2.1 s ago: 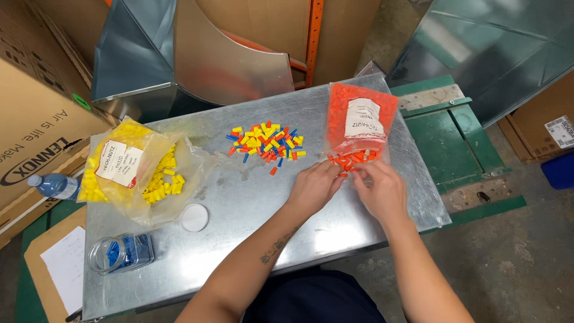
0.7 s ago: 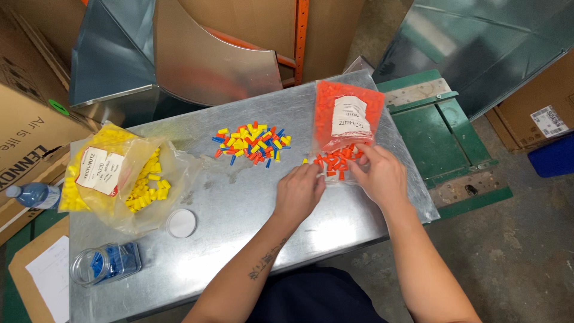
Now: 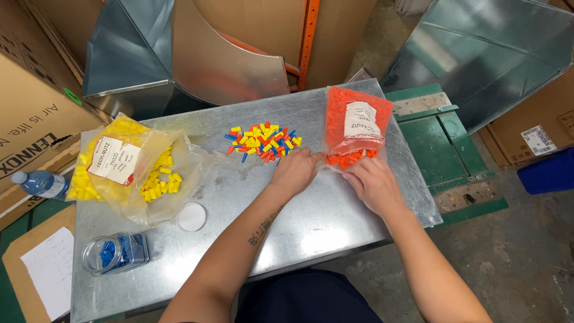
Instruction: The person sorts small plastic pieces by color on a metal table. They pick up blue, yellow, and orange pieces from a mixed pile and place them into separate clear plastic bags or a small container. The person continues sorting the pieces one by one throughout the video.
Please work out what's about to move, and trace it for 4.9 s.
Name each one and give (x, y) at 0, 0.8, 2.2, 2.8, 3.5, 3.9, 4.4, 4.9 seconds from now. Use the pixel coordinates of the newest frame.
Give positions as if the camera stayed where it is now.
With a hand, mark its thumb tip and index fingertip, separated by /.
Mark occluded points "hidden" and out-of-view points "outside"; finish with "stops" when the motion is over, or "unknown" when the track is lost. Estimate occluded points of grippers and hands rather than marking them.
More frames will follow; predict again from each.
yellow plastic piece: (267, 166) (209, 172) hidden hidden hidden hidden hidden hidden
yellow plastic piece: hidden hidden hidden hidden (245, 158) (244, 153) (217, 157) hidden
left hand: (311, 168)/(319, 156) (212, 178)/(208, 176) (236, 167)/(232, 164) (197, 190)/(195, 187) (235, 154)/(226, 147) (179, 178)/(167, 170) (226, 220)/(224, 213) (233, 202)/(230, 193)
right hand: (346, 176)/(347, 175) (341, 184)/(342, 183) (284, 165)/(287, 160) (224, 176)/(215, 168) (253, 161)/(252, 155) (248, 161)/(251, 156) (225, 159)/(226, 155) (232, 151)/(227, 146)

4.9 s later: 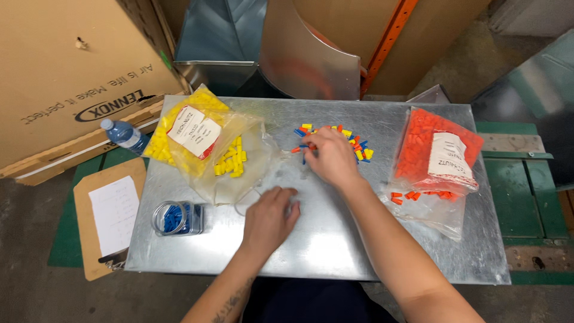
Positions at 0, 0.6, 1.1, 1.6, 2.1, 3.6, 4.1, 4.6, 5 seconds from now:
yellow plastic piece: hidden (326, 147) (288, 152) hidden hidden hidden hidden hidden hidden
left hand: (297, 204)/(296, 194) (312, 143)/(310, 135) (248, 169)/(249, 161) (286, 146)/(285, 135) (311, 127)/(306, 122) (316, 157)/(318, 142) (315, 156)/(316, 145) (314, 156)/(319, 152) (247, 169)/(244, 159)
right hand: (305, 152)/(301, 144) (324, 153)/(325, 146) (290, 156)/(287, 148) (303, 145)/(298, 136) (322, 151)/(321, 143) (337, 152)/(339, 148) (336, 146)/(333, 137) (336, 148)/(336, 139) (334, 154)/(336, 146)

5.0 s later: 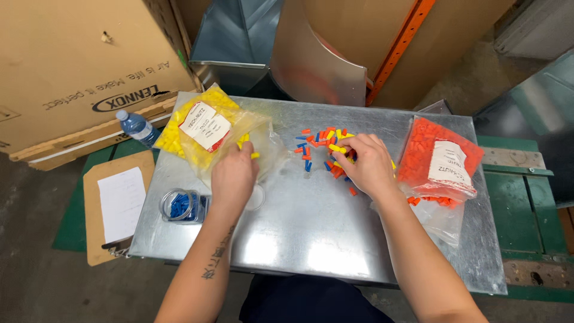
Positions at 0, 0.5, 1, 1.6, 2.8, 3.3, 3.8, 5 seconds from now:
yellow plastic piece: (337, 149) (251, 158) hidden hidden hidden hidden hidden hidden
left hand: (253, 165)/(251, 155) (261, 183)/(259, 175) (316, 206)/(321, 194) (329, 167)/(337, 164) (283, 183)/(277, 171) (335, 167)/(342, 158) (340, 168)/(343, 159) (276, 206)/(273, 205)
right hand: (338, 156)/(341, 148) (255, 164)/(255, 155) (380, 173)/(381, 158) (385, 177)/(384, 172) (254, 173)/(251, 164) (353, 160)/(348, 152) (361, 171)/(363, 159) (293, 182)/(290, 174)

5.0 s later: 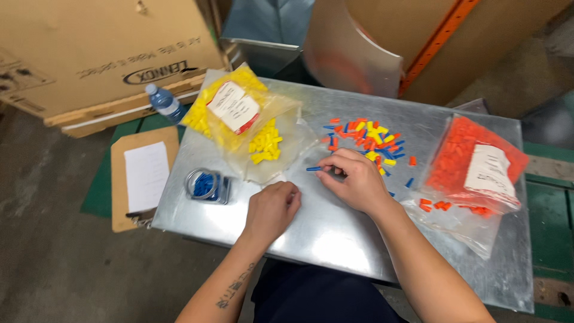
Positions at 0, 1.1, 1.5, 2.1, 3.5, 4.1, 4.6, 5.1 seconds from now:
blue plastic piece: (391, 194) (391, 201) (396, 210) (365, 200) hidden hidden hidden hidden
blue plastic piece: hidden hidden hidden hidden (325, 128) (325, 128) (328, 129) (300, 138)
left hand: (297, 196)/(294, 195) (333, 169)/(324, 163) (338, 165)/(329, 161) (331, 173)/(323, 168) (227, 227)/(228, 221) (320, 161)/(318, 152) (329, 135)/(323, 127) (335, 139)/(324, 136)
right hand: (318, 174)/(317, 165) (386, 208)/(388, 200) (392, 215)/(394, 212) (367, 203)/(368, 200) (250, 183)/(249, 180) (353, 204)/(357, 202) (381, 223)/(384, 218) (394, 224)/(397, 221)

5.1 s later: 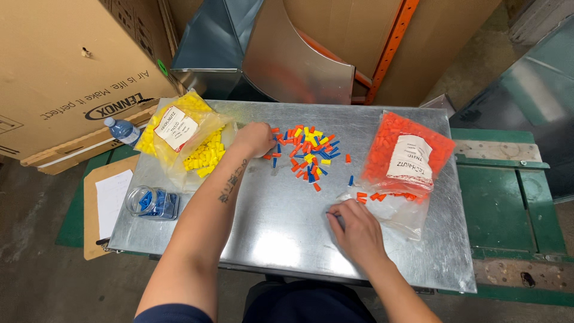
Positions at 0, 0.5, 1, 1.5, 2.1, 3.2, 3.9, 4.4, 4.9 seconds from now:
blue plastic piece: (236, 148) (189, 161) hidden hidden hidden hidden hidden hidden hidden
blue plastic piece: (274, 162) (274, 162) (274, 162) (274, 162) (274, 162) (274, 162) (274, 159) (201, 175) hidden
blue plastic piece: hidden hidden hidden hidden hidden hidden (313, 177) (310, 177) (174, 188)
left hand: (275, 146)/(266, 144) (191, 170)/(186, 166) (130, 201)/(124, 198) (153, 216)/(153, 215) (211, 226)/(201, 230) (225, 251)/(211, 257) (277, 164)/(269, 159) (205, 184)/(200, 184) (132, 209)/(129, 214)
right hand: (329, 217)/(331, 214) (343, 170)/(349, 170) (345, 179)/(351, 183) (349, 186)/(362, 190) (349, 183)/(351, 176) (148, 204)/(144, 197) (310, 181)/(317, 177) (309, 185)/(316, 182) (178, 187)/(178, 182)

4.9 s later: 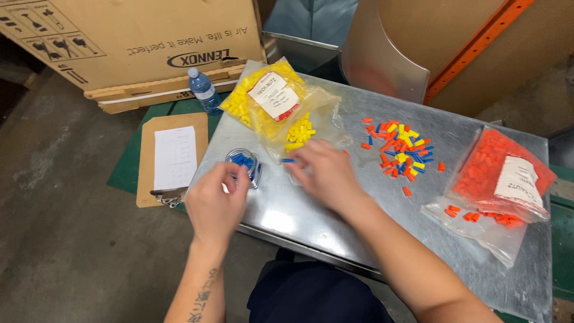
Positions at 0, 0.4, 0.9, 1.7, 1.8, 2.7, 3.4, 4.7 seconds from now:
blue plastic piece: (370, 140) (370, 140) (370, 140) (353, 131) (310, 134) hidden hidden hidden
blue plastic piece: hidden hidden hidden hidden hidden hidden (430, 162) (289, 147)
left hand: (243, 173)/(239, 177) (295, 226)/(295, 236) (356, 166)/(354, 159) (354, 139)/(347, 136) (313, 143)/(307, 139) (311, 199)/(311, 194) (391, 155)/(389, 151) (238, 163)/(237, 163)
right hand: (293, 161)/(293, 155) (237, 167)/(246, 163) (417, 168)/(419, 165) (420, 179)/(422, 174) (418, 178)/(420, 176) (306, 150)/(305, 148) (422, 165)/(425, 157) (298, 150)/(301, 144)

